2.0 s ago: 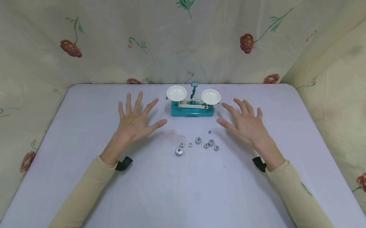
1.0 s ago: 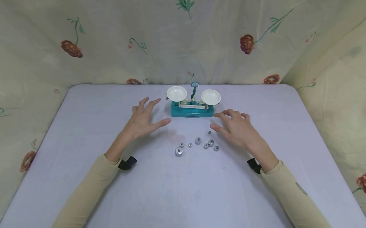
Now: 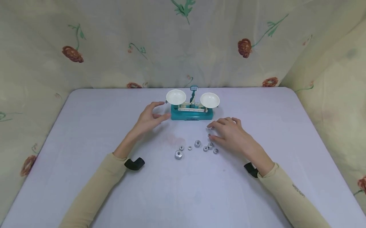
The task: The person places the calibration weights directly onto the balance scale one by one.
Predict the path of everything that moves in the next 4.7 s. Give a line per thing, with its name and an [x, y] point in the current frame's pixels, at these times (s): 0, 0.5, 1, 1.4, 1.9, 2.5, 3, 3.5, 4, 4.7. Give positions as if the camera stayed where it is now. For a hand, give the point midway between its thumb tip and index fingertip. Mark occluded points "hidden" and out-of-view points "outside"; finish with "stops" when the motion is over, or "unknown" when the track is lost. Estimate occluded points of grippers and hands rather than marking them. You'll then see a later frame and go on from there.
tiny silver calibration weight: [209, 135] [209, 135] [209, 135] [209, 135] [208, 135] [206, 134] [206, 129] [206, 121] [206, 112] [204, 103]
right hand: [212, 132] [211, 135] [211, 137] [210, 137] [210, 137] [208, 136] [207, 130] [208, 123] [208, 114] [208, 106]

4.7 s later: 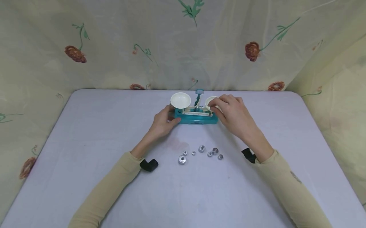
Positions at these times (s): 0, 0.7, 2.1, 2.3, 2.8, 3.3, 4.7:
right hand: [213, 109] [212, 104] [212, 104] [212, 104] [212, 105] [214, 104] [205, 125]

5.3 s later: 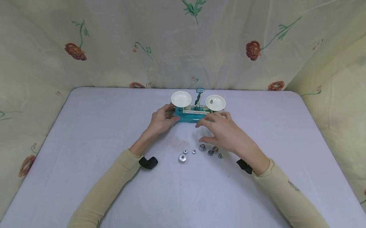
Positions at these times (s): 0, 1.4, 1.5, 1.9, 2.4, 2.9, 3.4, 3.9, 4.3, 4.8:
medium silver calibration weight: [202, 148] [202, 145] [202, 144] [201, 141] [200, 140] [201, 138] [202, 134] [203, 130] [204, 126] [206, 122]
right hand: [202, 134] [202, 143] [202, 143] [202, 142] [202, 142] [202, 140] [204, 136] [204, 132] [205, 129] [206, 124]

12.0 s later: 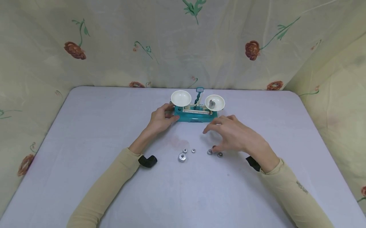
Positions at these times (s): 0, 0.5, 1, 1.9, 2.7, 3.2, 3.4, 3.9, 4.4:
medium silver calibration weight: [214, 148] [214, 146] [213, 140] [210, 134] [211, 124] [211, 118] [212, 116] [214, 107] [220, 99]
right hand: [211, 141] [212, 140] [212, 139] [210, 135] [210, 127] [212, 120] [212, 118] [215, 110] [220, 101]

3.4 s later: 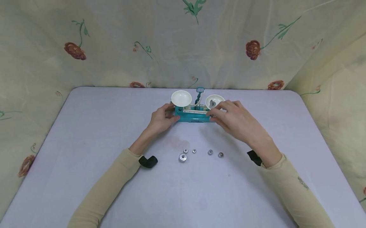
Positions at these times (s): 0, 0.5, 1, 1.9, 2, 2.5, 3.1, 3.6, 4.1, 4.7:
medium silver calibration weight: [212, 117] [215, 107] [220, 99] [217, 99] stops
right hand: [213, 118] [216, 110] [220, 101] [218, 101] [218, 101] [218, 101] [220, 99] [218, 104] [214, 111] [212, 121]

